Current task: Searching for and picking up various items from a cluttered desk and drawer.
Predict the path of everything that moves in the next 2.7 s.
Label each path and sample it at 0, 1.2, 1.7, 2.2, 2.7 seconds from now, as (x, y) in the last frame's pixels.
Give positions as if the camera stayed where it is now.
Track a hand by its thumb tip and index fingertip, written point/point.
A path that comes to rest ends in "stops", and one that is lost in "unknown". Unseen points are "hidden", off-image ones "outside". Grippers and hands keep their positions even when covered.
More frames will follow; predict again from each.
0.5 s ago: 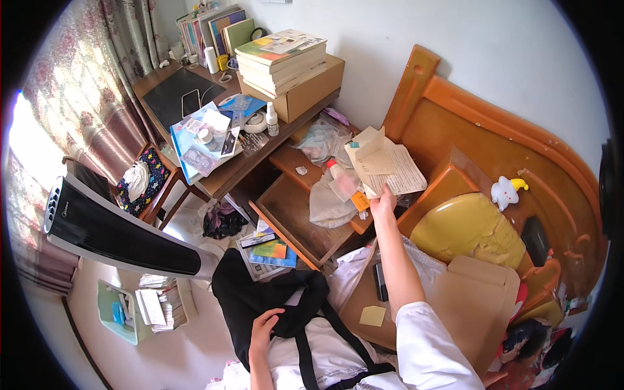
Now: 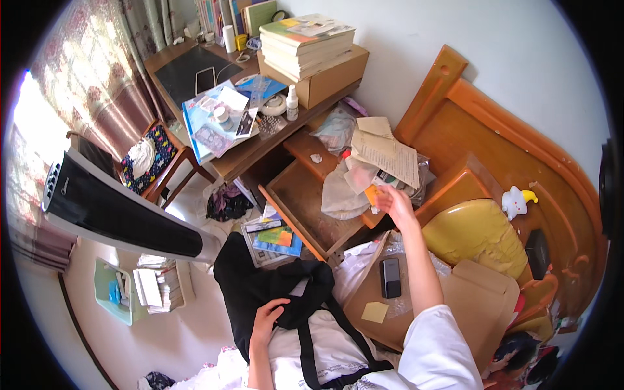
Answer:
brown cardboard box with hinged lid: (437, 300) (430, 305) (431, 310) (387, 310) (394, 287)
left hand: (285, 309)/(288, 302) (286, 309)/(286, 300) (283, 311)/(285, 302) (274, 316)/(275, 307) (270, 317)/(271, 309)
right hand: (391, 188)/(380, 190) (503, 339)/(511, 337) (501, 334)/(505, 323) (410, 313)/(425, 285) (349, 276)/(354, 270)

